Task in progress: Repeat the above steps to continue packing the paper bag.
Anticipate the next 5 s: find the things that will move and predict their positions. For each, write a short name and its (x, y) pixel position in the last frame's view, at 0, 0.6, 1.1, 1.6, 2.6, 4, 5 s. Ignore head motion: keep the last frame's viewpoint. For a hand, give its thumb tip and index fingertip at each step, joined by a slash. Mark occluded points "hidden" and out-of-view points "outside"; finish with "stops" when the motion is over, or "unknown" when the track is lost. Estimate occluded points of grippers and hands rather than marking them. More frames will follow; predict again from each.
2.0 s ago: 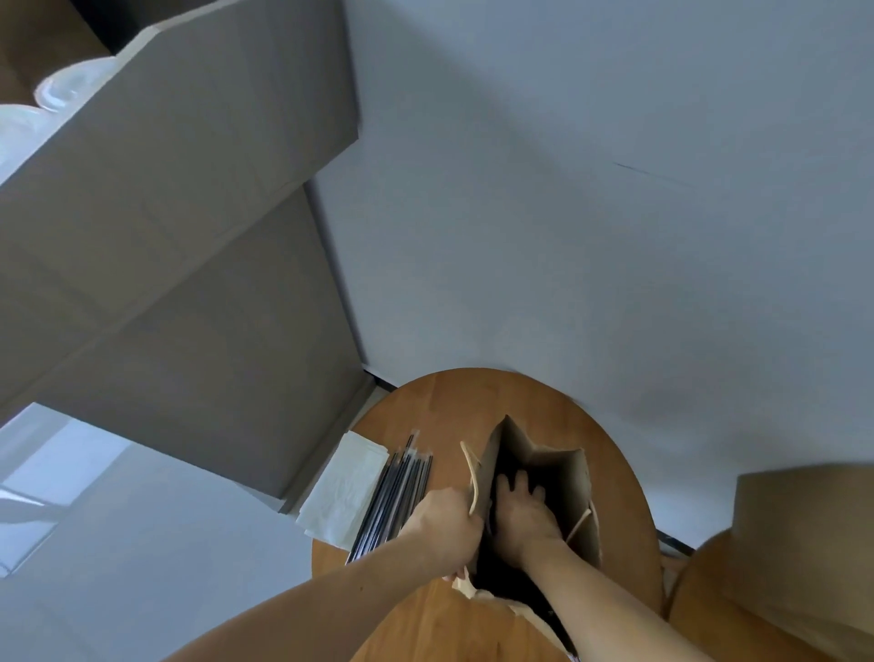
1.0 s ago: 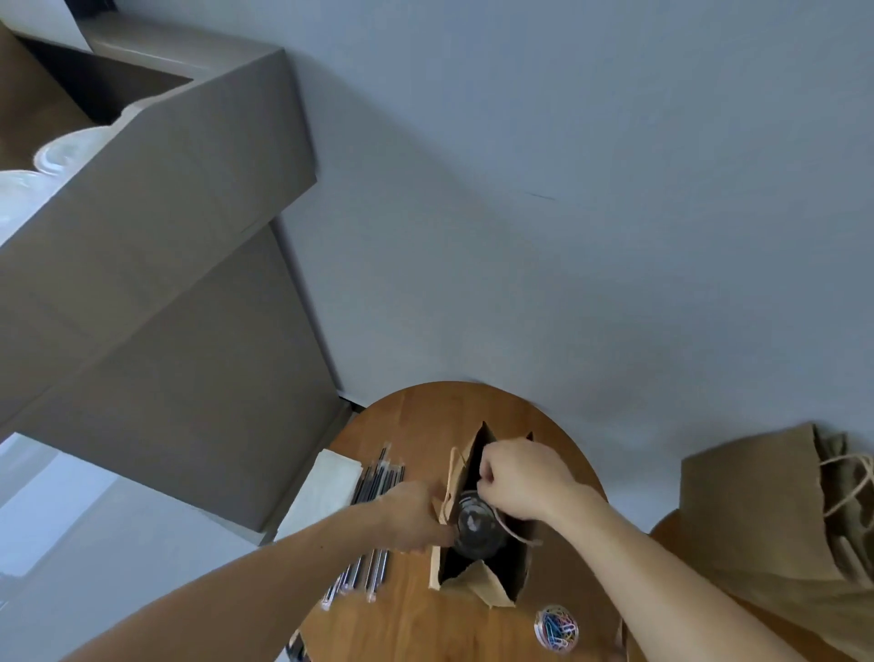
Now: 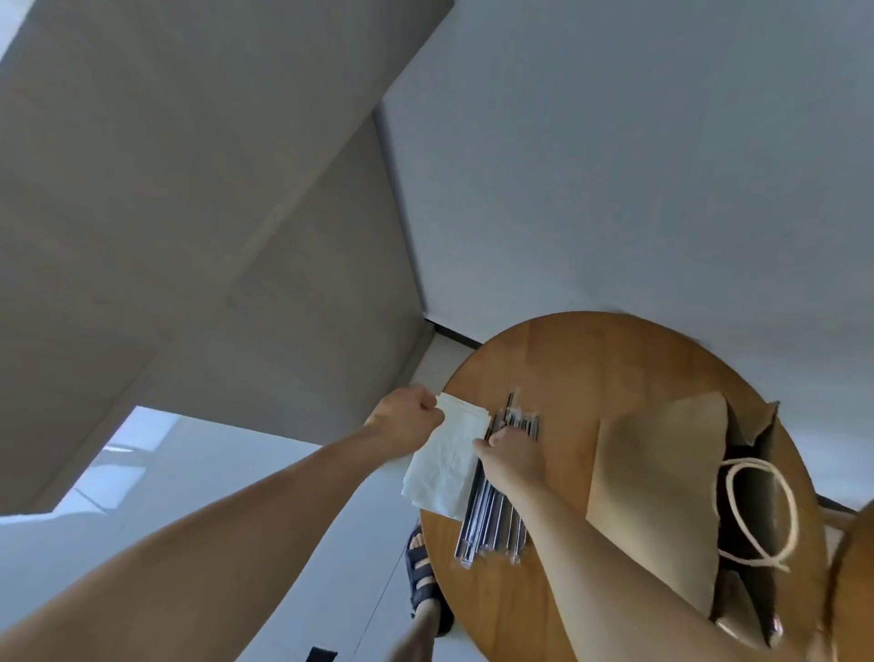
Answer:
brown paper bag with handles: (690, 505) (690, 505) (690, 505) (690, 505) (690, 505) (690, 505) (670, 515)
white paper napkin: (447, 457) (443, 455) (443, 455) (459, 443) (463, 459) (787, 375) (775, 363)
left hand: (436, 409)/(436, 400) (415, 428)/(421, 421) (415, 435)/(421, 429) (459, 421)/(449, 422) (460, 436)/(459, 444) (765, 329)/(743, 320) (715, 542)/(660, 526)
right hand: (480, 438)/(495, 461) (471, 430)/(479, 450) (483, 427)/(482, 446) (478, 416)/(482, 412) (520, 495)/(527, 514) (725, 360)/(732, 341) (751, 371)/(753, 363)

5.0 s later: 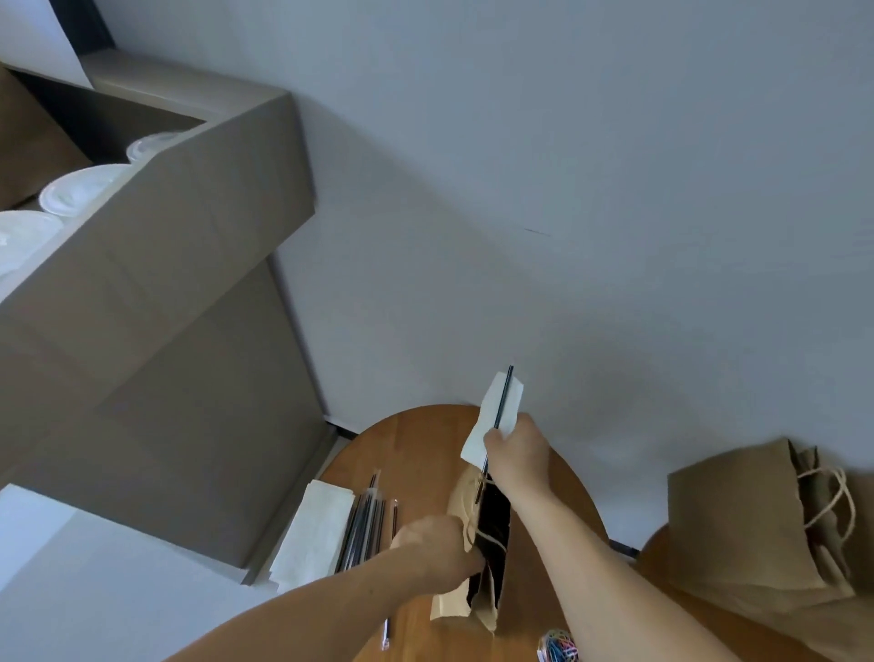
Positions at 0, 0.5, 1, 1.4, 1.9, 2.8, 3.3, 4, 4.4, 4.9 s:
brown paper bag with handles: (475, 553) (477, 558) (479, 565) (495, 544) (493, 537) (493, 551) (487, 552) (475, 532) (482, 540) (494, 536)
white paper napkin: (493, 420) (520, 441) (459, 444) (472, 529) (470, 549) (491, 571) (491, 571) hidden hidden hidden
wrapped black straw: (496, 430) (522, 437) (466, 446) (476, 525) (469, 552) (477, 563) (483, 571) hidden hidden hidden
left hand: (480, 554)/(454, 553) (451, 564)/(445, 576) (444, 549)/(440, 570) (446, 548)/(440, 561) (429, 560)/(427, 569) (483, 576)/(478, 512) (475, 653)/(468, 545) (503, 546)/(483, 553) (475, 521)/(466, 541) (478, 500)/(475, 500)
right hand: (497, 430)/(500, 425) (520, 437)/(529, 428) (460, 467)/(465, 460) (483, 551)/(480, 547) (473, 538)/(475, 542) (534, 474)/(541, 489) (516, 509)/(508, 533) (474, 609)/(485, 533) (510, 542)/(511, 485) (528, 509)/(541, 510)

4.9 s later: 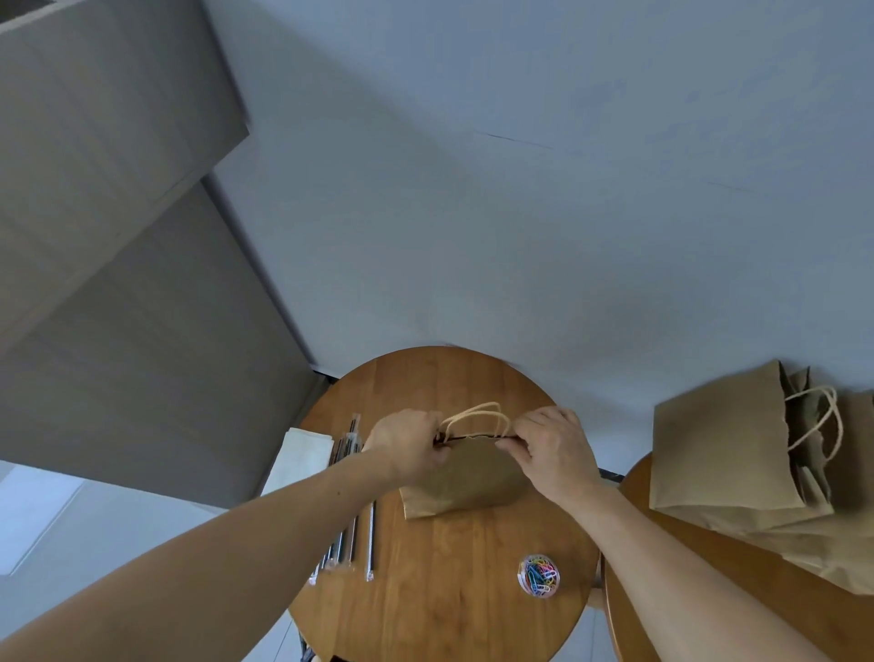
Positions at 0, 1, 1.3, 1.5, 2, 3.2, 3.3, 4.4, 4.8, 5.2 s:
brown paper bag with handles: (467, 474) (486, 468) (487, 469) (485, 471) (464, 473) (467, 470) (469, 470) (472, 470) (457, 458) (331, 465)
small paper clip: hidden hidden hidden hidden (461, 436) (461, 432) (461, 433) (463, 436) (446, 409) (339, 339)
left hand: (447, 439)/(443, 440) (452, 436)/(441, 459) (452, 437)/(440, 459) (454, 437)/(443, 461) (453, 432)/(445, 433) (451, 425)/(455, 433) (450, 428)/(454, 435) (405, 462)/(404, 470) (378, 443)/(383, 455) (240, 407)/(251, 412)
right hand: (499, 446)/(512, 446) (536, 574)/(550, 589) (532, 578)/(535, 568) (533, 577)/(533, 568) (471, 441)/(465, 432) (461, 425)/(461, 425) (462, 426)/(467, 427) (525, 448)/(527, 432) (519, 414)/(520, 417) (458, 351)/(460, 359)

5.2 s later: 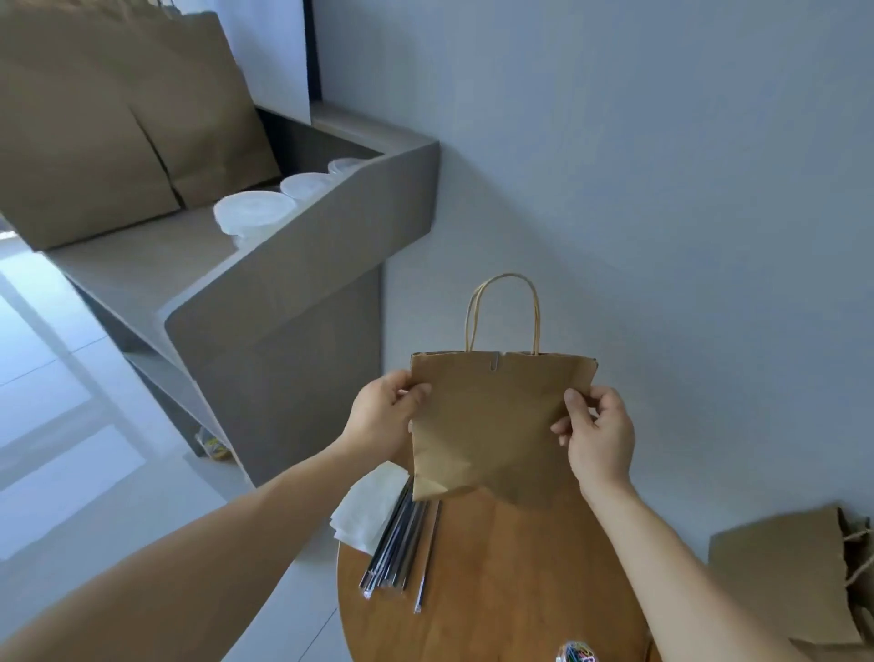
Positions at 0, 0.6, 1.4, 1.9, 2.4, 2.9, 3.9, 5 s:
brown paper bag with handles: (498, 426) (314, 226) (153, 91) (245, 153) (256, 154) (258, 155) (236, 129) (236, 129)
small paper clip: (496, 362) outside outside (169, 27) (184, 40) (187, 45) hidden hidden
brown paper bag with handles: (778, 580) (778, 580) (778, 580) (778, 580) (778, 580) (778, 580) (778, 580) (834, 582)
left hand: (424, 388)/(432, 392) outside outside (107, 65)/(108, 89) (139, 82)/(101, 87) (149, 83)/(138, 58) (432, 226)/(440, 177) (715, 508)/(717, 466)
right hand: (571, 393)/(571, 398) (340, 66)/(333, 60) outside (250, 48)/(246, 50) (255, 44)/(251, 46) (234, 56)/(261, 52) (477, 254)/(519, 234) (861, 628)/outside

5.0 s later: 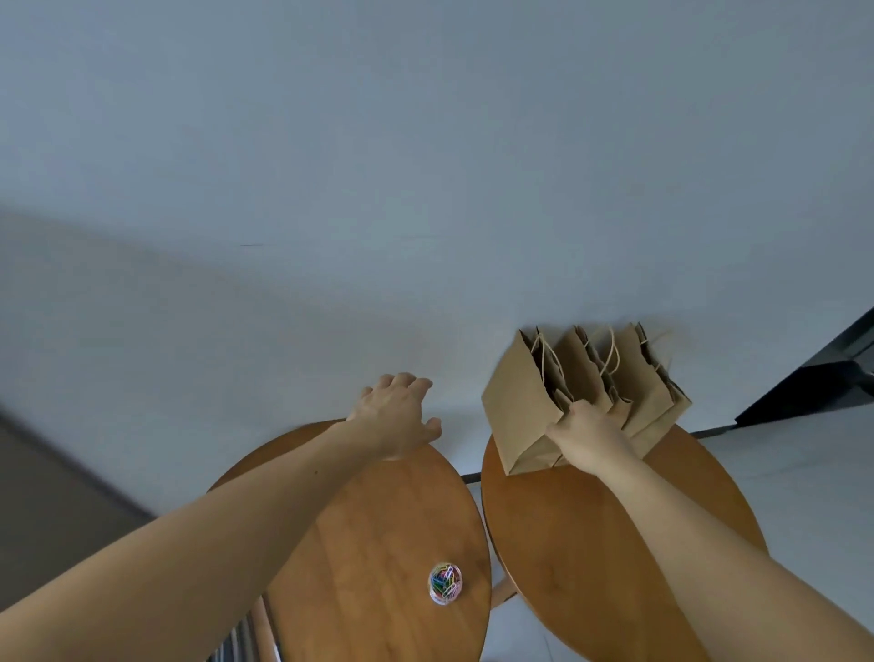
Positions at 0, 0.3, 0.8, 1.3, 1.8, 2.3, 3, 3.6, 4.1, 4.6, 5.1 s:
brown paper bag with handles: (527, 403) (541, 393) (534, 396) (371, 426) (265, 566) (300, 544) (342, 528) (271, 488) stops
left hand: (438, 415)/(428, 377) (463, 414)/(447, 384) (442, 421)/(424, 391) (325, 449)/(311, 414) (264, 551)/(249, 517) (326, 557)/(297, 541) (320, 543)/(302, 545) (241, 503)/(220, 462) outside outside outside
right hand: (550, 421)/(570, 433) (556, 402)/(579, 403) (562, 388)/(563, 394) (423, 402)/(429, 413) (306, 556)/(329, 565) (339, 540)/(344, 532) (368, 523)/(381, 506) (343, 462)/(334, 428) outside outside outside

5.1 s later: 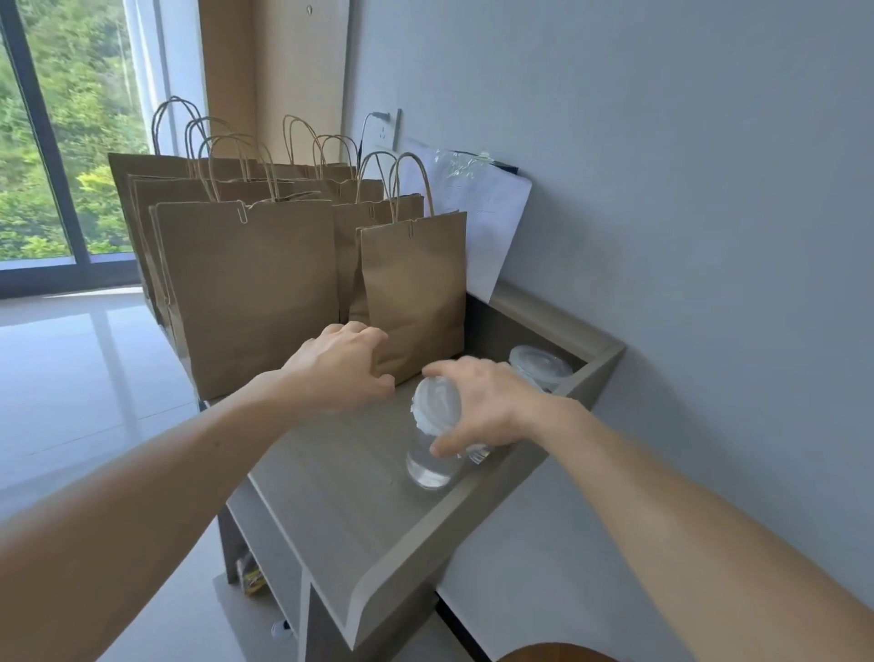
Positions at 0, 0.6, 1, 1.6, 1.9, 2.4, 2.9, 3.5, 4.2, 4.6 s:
clear lidded plastic cup: (437, 431) (740, 444) outside outside outside outside outside outside outside hidden
left hand: (393, 374)/(385, 331) (604, 429)/(593, 367) outside/(792, 624) outside outside outside outside outside outside outside
right hand: (432, 450)/(423, 367) (733, 454)/(748, 349) outside outside outside outside outside outside outside outside

